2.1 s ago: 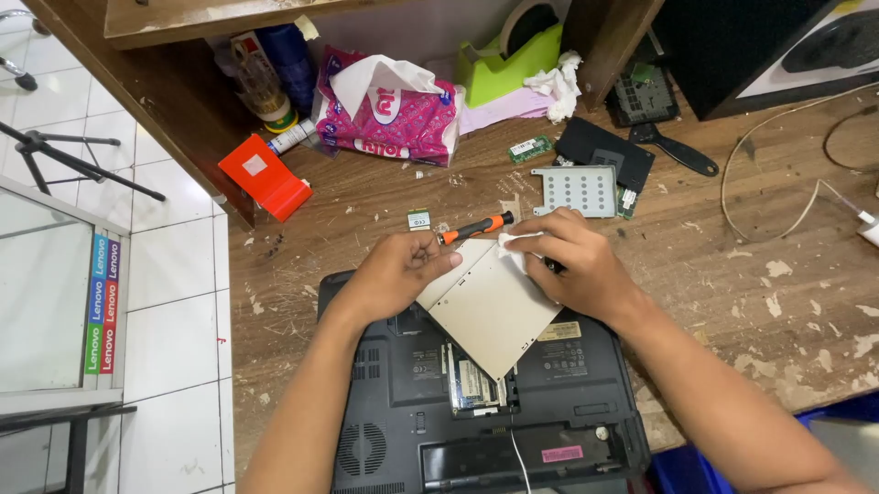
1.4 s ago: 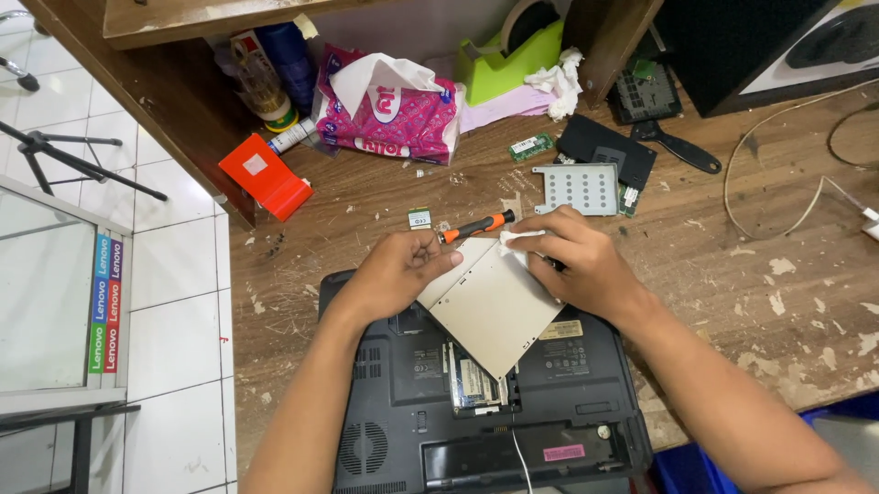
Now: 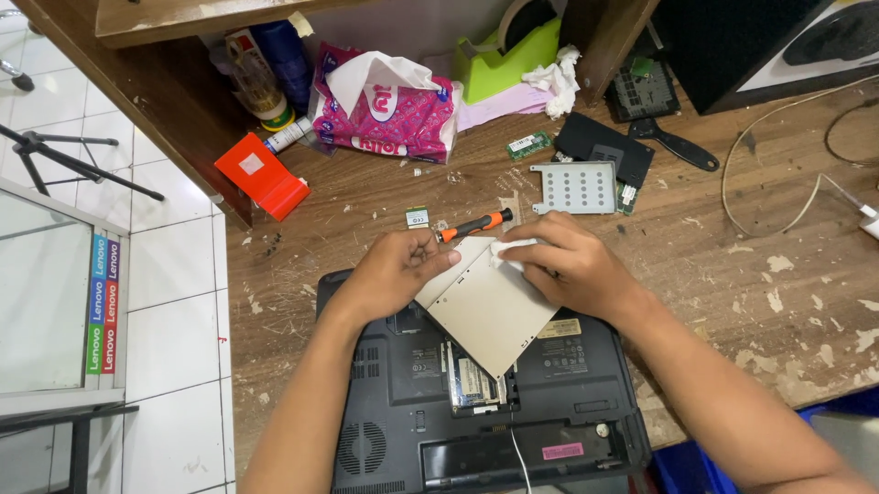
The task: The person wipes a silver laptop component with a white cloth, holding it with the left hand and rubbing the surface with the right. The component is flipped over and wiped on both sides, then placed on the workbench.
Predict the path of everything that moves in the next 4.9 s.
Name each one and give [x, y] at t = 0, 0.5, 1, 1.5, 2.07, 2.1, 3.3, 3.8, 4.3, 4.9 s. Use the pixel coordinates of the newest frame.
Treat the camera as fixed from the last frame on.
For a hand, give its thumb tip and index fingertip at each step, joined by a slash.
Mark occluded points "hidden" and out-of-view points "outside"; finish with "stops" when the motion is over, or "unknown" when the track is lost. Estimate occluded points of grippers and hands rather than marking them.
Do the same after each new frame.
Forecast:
small white wiping cloth: [510, 252] [503, 249] [506, 250] [496, 257] [496, 254] [497, 251] [488, 259] [496, 258] [494, 260] [501, 269]
right hand: [522, 249]/[503, 261] [522, 249]/[500, 262] [520, 249]/[501, 260] [510, 266]/[490, 272] [516, 265]/[491, 264] [519, 262]/[494, 260] [501, 272]/[485, 261] [512, 267]/[494, 255] [505, 273]/[489, 260] [507, 270]/[497, 267]

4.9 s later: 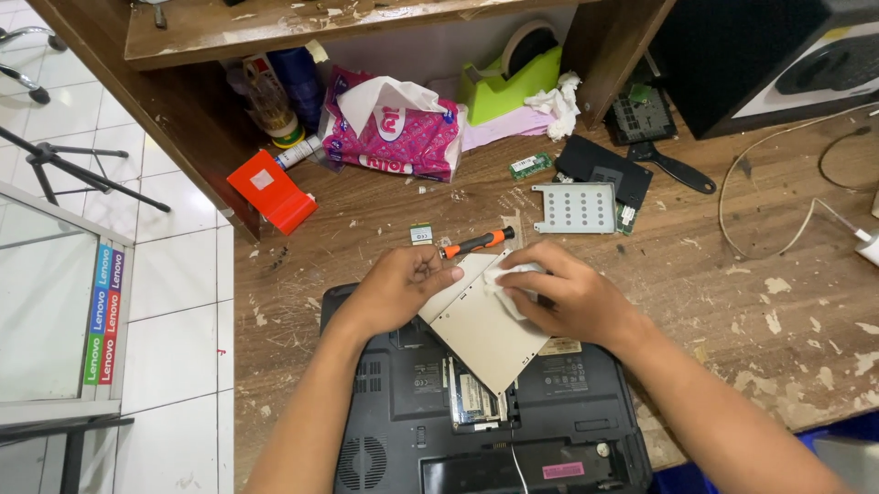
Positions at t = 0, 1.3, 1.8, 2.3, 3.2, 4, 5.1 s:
small white wiping cloth: [504, 287] [513, 282] [520, 282] [526, 279] [542, 289] [538, 280] [536, 282]
right hand: [510, 287]/[500, 285] [519, 277]/[512, 280] [524, 274]/[522, 278] [530, 268]/[526, 274] [535, 279]/[538, 283] stops

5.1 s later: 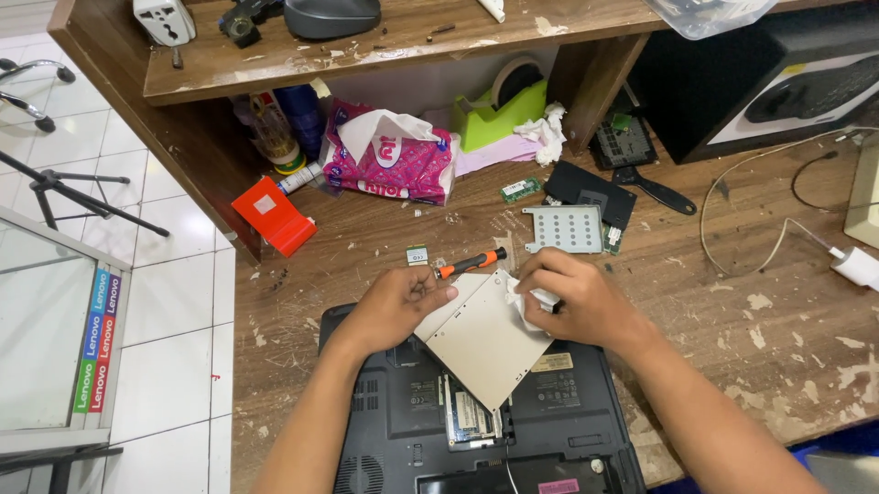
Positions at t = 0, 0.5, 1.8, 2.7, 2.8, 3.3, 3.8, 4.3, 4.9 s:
small white wiping cloth: [526, 301] [524, 313] [521, 304] [514, 316] [516, 308] stops
right hand: [525, 292]/[525, 296] [521, 309]/[521, 311] [523, 293]/[523, 298] [509, 310]/[507, 314] [516, 300]/[512, 304] [511, 299]/[504, 301] [510, 307]/[508, 311] [514, 299]/[512, 301] [515, 303]/[512, 306]

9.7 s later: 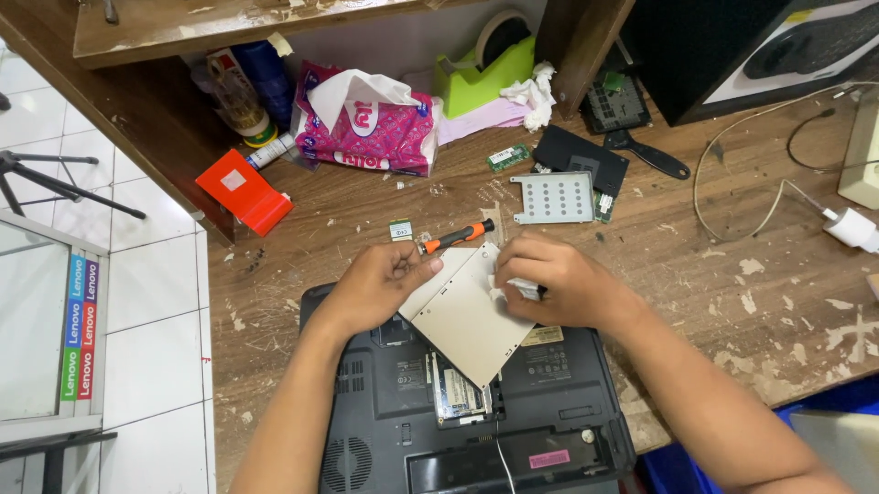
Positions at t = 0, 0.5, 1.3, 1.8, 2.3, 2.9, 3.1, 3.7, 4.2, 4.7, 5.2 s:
small white wiping cloth: [514, 288] [537, 286] [551, 284] [556, 284] [565, 291] [549, 289] [553, 292] [531, 293] [524, 297] [505, 286] [482, 281]
right hand: [500, 283]/[500, 290] [526, 287]/[529, 290] [542, 291]/[537, 290] [550, 293]/[546, 291] [557, 304]/[554, 300] [540, 292]/[541, 290] [546, 294]/[545, 294] [514, 294]/[523, 296] [505, 298]/[509, 302] [497, 283]/[491, 284] [487, 284]/[476, 286]

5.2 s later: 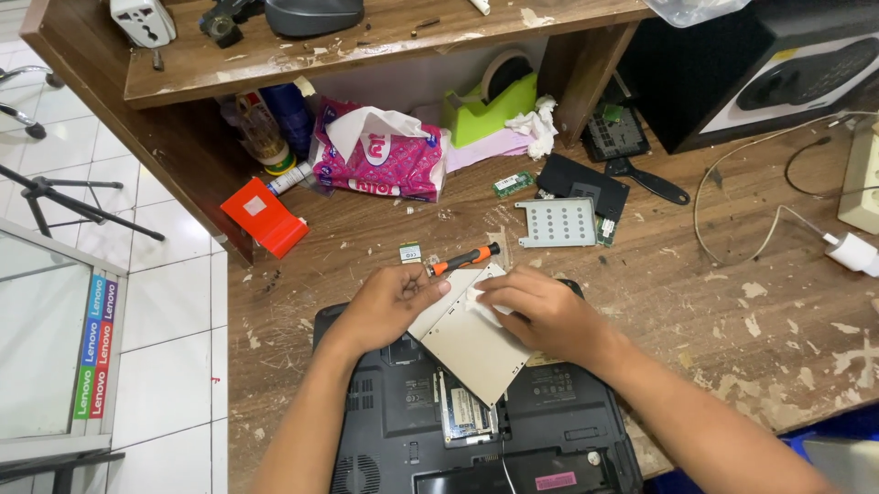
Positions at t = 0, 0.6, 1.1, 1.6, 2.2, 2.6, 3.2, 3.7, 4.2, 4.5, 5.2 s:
small white wiping cloth: [486, 303] [484, 293] [472, 304] [463, 313] [441, 337] [435, 341] [436, 342] [454, 349] [493, 353] [505, 355] hidden
left hand: [444, 286]/[426, 306] [444, 286]/[426, 306] [443, 284]/[426, 307] [439, 273]/[428, 306] [440, 273]/[413, 305] [439, 274]/[415, 305] [440, 275]/[416, 305] [440, 274]/[414, 304] [444, 279]/[410, 304] [440, 282]/[404, 308] [437, 280]/[404, 309]
right hand: [491, 306]/[480, 307] [492, 306]/[482, 305] [470, 348]/[460, 314] [464, 367]/[456, 326] [466, 409]/[436, 349] [481, 432]/[428, 352] [479, 430]/[429, 353] [474, 418]/[452, 362] [484, 395]/[478, 350] [483, 384]/[493, 350] [474, 362]/[496, 353]

